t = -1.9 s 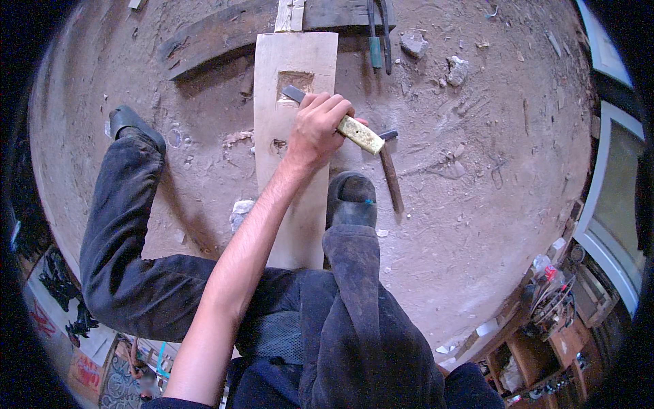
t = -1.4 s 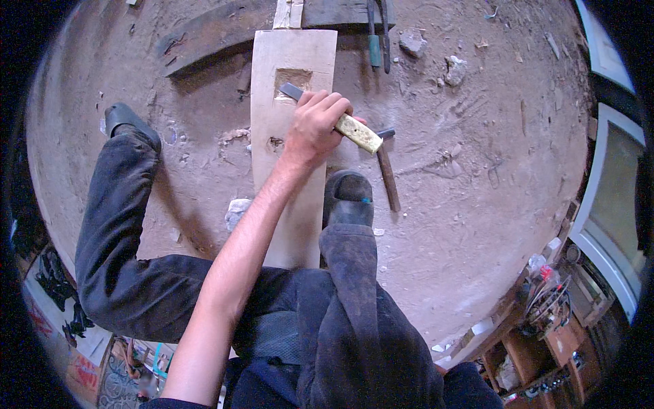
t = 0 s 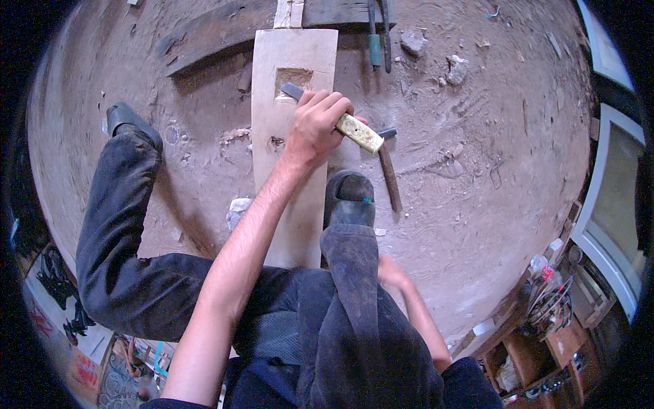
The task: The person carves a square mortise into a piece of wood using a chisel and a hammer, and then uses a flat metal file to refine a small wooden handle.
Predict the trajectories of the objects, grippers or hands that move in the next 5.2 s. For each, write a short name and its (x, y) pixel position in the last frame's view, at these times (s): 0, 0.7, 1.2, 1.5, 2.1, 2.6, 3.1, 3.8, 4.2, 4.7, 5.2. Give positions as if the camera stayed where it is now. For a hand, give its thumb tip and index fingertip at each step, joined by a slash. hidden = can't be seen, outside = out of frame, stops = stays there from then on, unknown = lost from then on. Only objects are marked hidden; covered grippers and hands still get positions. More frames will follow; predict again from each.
hammer with dark wooden handle: (387, 167) (387, 149) (410, 174) (400, 179) (399, 190) (414, 201) (396, 183) (397, 186) (398, 184) (409, 192) (398, 188)
right hand: (376, 254)/(377, 254) (380, 147)/(391, 137) (405, 178)/(400, 168) (399, 172)/(393, 173) (397, 176)/(390, 177) (398, 184)/(394, 172) (386, 174)/(387, 177) (393, 177)/(385, 175) (396, 176)/(389, 176) (400, 179)/(392, 173) (389, 179)/(384, 176)

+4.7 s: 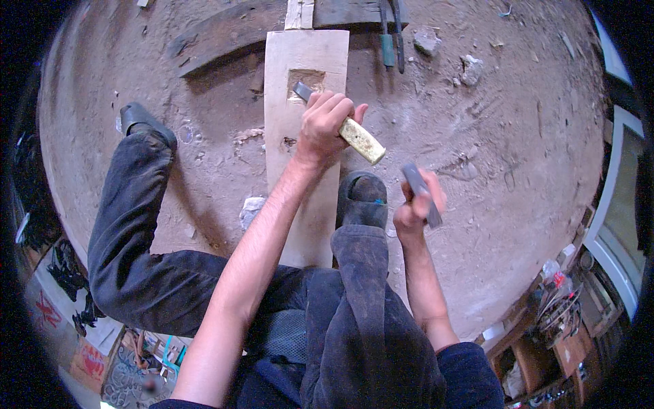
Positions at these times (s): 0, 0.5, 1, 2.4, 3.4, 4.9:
chisel with pale yellow handle: (339, 123) (342, 128) (344, 127) (359, 131) (320, 113) hidden
hammer with dark wooden handle: (418, 197) (403, 193) (407, 202) (422, 170) (360, 116) (341, 139)
left hand: (365, 110)/(347, 117) (367, 117)/(350, 123) (366, 112)/(351, 121) (370, 142)/(381, 128) unknown
right hand: (412, 181)/(404, 175) (400, 182)/(396, 178) (405, 193)/(402, 178) (396, 154)/(408, 146) (320, 117)/(342, 106) (279, 146)/(297, 121)

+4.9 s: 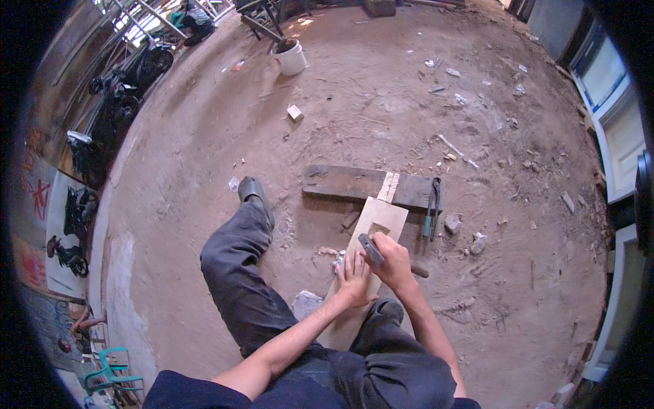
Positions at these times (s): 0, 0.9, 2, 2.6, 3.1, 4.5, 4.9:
chisel with pale yellow handle: hidden hidden hidden (374, 243) (383, 244) (374, 248) (374, 207)
hammer with dark wooden handle: (391, 260) (375, 216) (363, 218) (391, 252) (403, 254) (395, 251) (390, 223)
left hand: (375, 300)/(366, 259) (368, 303)/(364, 259) (380, 298)/(376, 263) stops
right hand: (362, 253)/(375, 245) (361, 225)/(371, 217) (347, 229)/(352, 221) (369, 259)/(376, 246) (380, 254)/(391, 243) (365, 255)/(370, 239) (366, 204)/(372, 200)

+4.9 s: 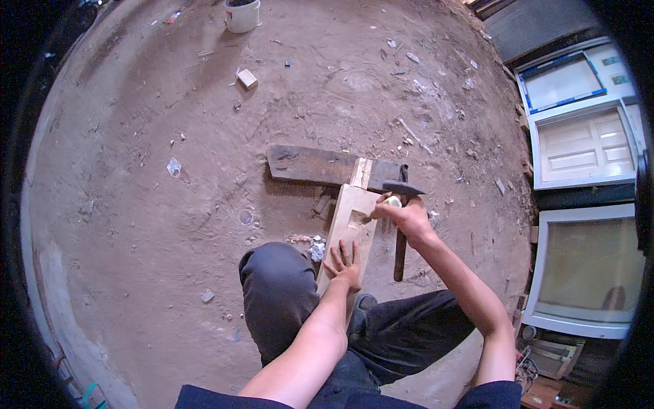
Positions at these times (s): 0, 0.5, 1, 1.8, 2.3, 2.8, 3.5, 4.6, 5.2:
chisel with pale yellow handle: (384, 207) (417, 195) (420, 187) (406, 172) (360, 180) (406, 185) (386, 192) (396, 182) (383, 183)
hammer with dark wooden handle: (403, 223) (427, 225) (426, 215) (405, 205) (371, 210) (411, 217) (395, 219) (411, 215) (408, 207)
left hand: (356, 287)/(352, 243) (341, 280)/(343, 241) (337, 284)/(340, 246) (340, 283)/(337, 252) (345, 284)/(339, 256) (350, 283)/(344, 257) (353, 294)/(345, 276) (389, 202)/(387, 182) (386, 193)/(378, 183)
right hand: (378, 205)/(379, 199) (426, 190)/(428, 186) (424, 182)/(425, 177) (408, 169)/(410, 163) (369, 174)/(368, 165) (420, 181)/(419, 172) (394, 184)/(393, 177) (408, 181)/(405, 174) (414, 167)/(403, 167)

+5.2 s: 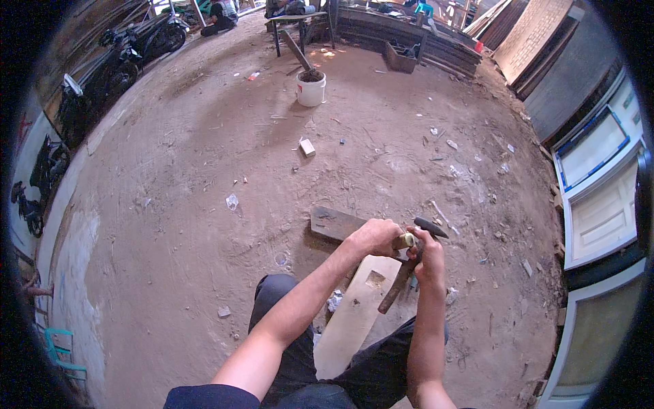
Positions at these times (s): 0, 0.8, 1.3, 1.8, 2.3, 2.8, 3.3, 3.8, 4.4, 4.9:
chisel with pale yellow handle: (396, 242) (393, 238) (387, 234) (396, 230) (397, 215) (408, 212) (407, 209) (397, 200) stops
hammer with dark wooden handle: (412, 261) (416, 260) (423, 261) (421, 247) (411, 239) (411, 231) (414, 229) (400, 223) (396, 225) (405, 223)
left hand: (397, 250)/(393, 242) (385, 247)/(390, 236) (377, 245)/(382, 234) (394, 244)/(394, 230) (422, 222)/(410, 226) (423, 214)/(410, 216) (425, 213)/(416, 214) (413, 204)/(406, 207) stops
right hand: (419, 227)/(412, 228) (420, 242)/(416, 235) (421, 241)/(422, 237) (424, 233)/(419, 216) (410, 226)/(425, 207) (416, 294)/(385, 302) (425, 229)/(422, 258) (397, 225)/(403, 245) (383, 240)/(394, 238) (403, 227)/(408, 243)

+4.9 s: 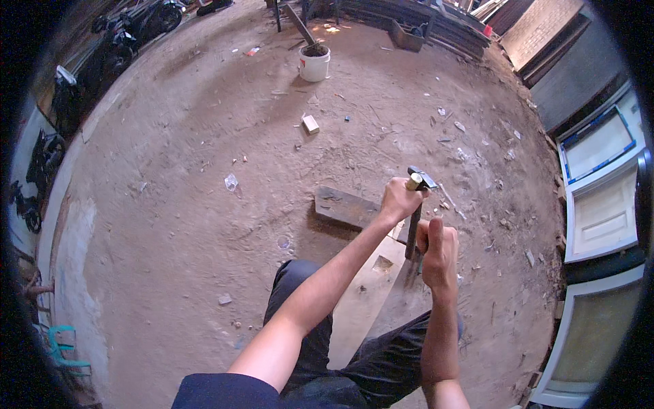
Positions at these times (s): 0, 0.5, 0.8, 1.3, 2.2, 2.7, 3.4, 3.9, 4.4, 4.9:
chisel with pale yellow handle: (410, 186) (399, 198) (413, 226) (419, 218) (426, 213) (408, 199) (418, 206) (407, 195) (418, 209) (417, 205)
hammer with dark wooden handle: (416, 210) (405, 225) (413, 230) (430, 213) (434, 208) (425, 202) (431, 209) (427, 206) (431, 225) (450, 226)
left hand: (427, 192)/(418, 193) (418, 207)/(410, 207) (423, 231)/(417, 226) (434, 221)/(426, 220) (437, 218)/(432, 218) (429, 209)/(424, 203) (431, 215)/(422, 208) (435, 203)/(431, 204) (450, 218)/(441, 222) (448, 205)/(450, 196)
right hand: (422, 218)/(424, 233) (411, 215)/(427, 205) (415, 221)/(429, 198) (441, 201)/(434, 209) (444, 192)/(438, 202) (476, 213)/(461, 231) (458, 219)/(448, 233) (445, 211)/(423, 215) (468, 208)/(423, 209) (490, 214)/(445, 211)

